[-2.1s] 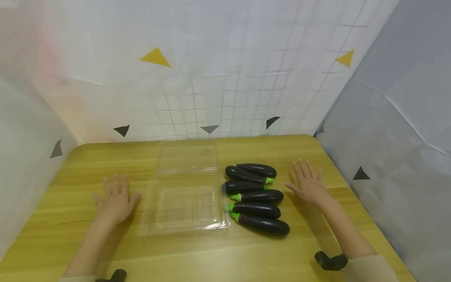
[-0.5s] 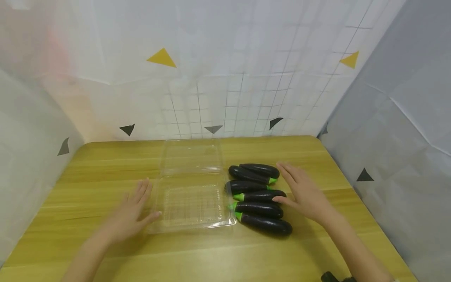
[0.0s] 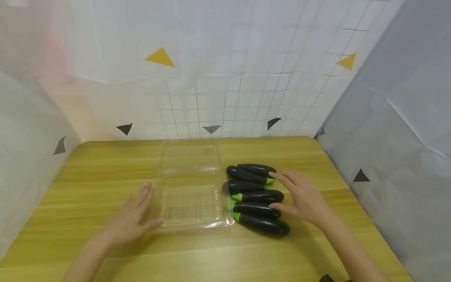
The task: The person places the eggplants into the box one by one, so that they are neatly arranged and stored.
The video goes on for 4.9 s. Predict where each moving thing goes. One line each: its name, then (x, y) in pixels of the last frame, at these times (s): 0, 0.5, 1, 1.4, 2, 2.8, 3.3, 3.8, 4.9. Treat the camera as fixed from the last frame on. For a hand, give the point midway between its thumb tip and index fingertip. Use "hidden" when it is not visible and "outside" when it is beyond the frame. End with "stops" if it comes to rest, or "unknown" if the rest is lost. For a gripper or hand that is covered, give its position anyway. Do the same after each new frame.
dark purple eggplant with green stem: (263, 224) (263, 224) (263, 224) (263, 224) (264, 226) (269, 205) (255, 188) (243, 185) (219, 186)
right hand: (275, 191) (269, 203) (266, 220) (265, 226) (267, 229) (278, 208) (266, 192) (253, 188) (229, 188)

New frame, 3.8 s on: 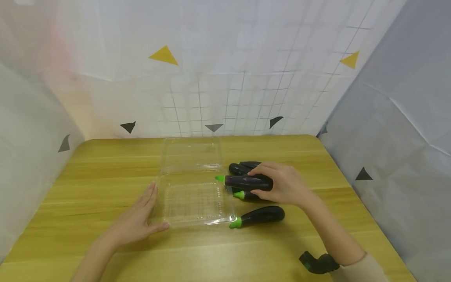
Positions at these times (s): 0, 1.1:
dark purple eggplant with green stem: (246, 183) (222, 183)
right hand: (255, 185) (232, 185)

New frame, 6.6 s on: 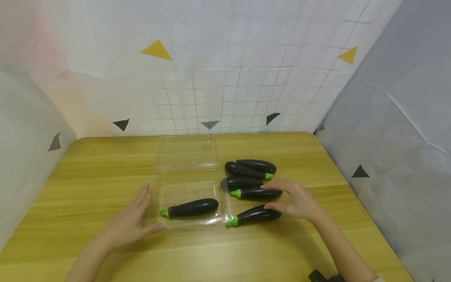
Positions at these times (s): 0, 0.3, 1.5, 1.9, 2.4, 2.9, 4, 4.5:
dark purple eggplant with green stem: (255, 214) (255, 214) (255, 213) (259, 211) (272, 204) (263, 197) (237, 181) (218, 182)
right hand: (268, 200) (268, 203) (266, 215) (269, 212) (283, 205) (275, 198) (249, 182) (231, 183)

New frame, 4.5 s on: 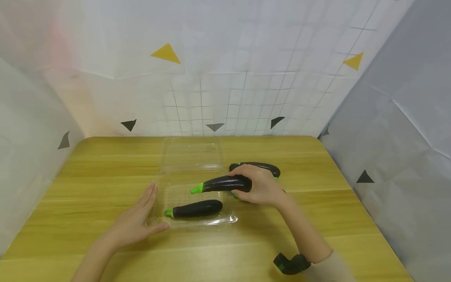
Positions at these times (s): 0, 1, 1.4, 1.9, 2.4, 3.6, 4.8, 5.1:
dark purple eggplant with green stem: (223, 183) (194, 191) (195, 194) (198, 201) stops
right hand: (236, 184) (208, 192) (207, 194) (209, 190) (236, 186) (269, 193) (272, 197) (273, 198)

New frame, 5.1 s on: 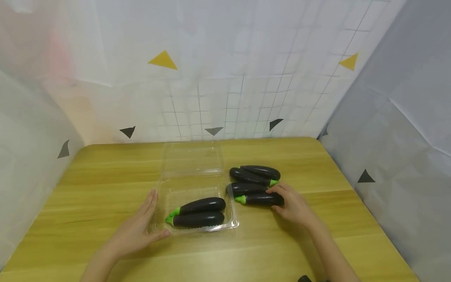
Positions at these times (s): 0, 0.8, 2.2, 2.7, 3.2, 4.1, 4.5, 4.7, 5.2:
dark purple eggplant with green stem: (262, 200) (244, 185) (198, 187) (196, 190) stops
right hand: (275, 200) (256, 188) (212, 188) (208, 190) (208, 190) (223, 190) (231, 189) (236, 190) (250, 191)

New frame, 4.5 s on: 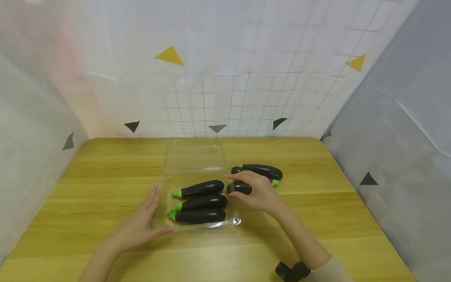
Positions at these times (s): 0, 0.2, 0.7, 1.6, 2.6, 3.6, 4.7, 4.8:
dark purple eggplant with green stem: (247, 188) (247, 188) (247, 188) (247, 188) (247, 188) (249, 186) (253, 179) (250, 181)
right hand: (233, 187) (239, 188) (253, 190) (260, 189) (262, 189) (256, 190) (262, 184) (260, 184)

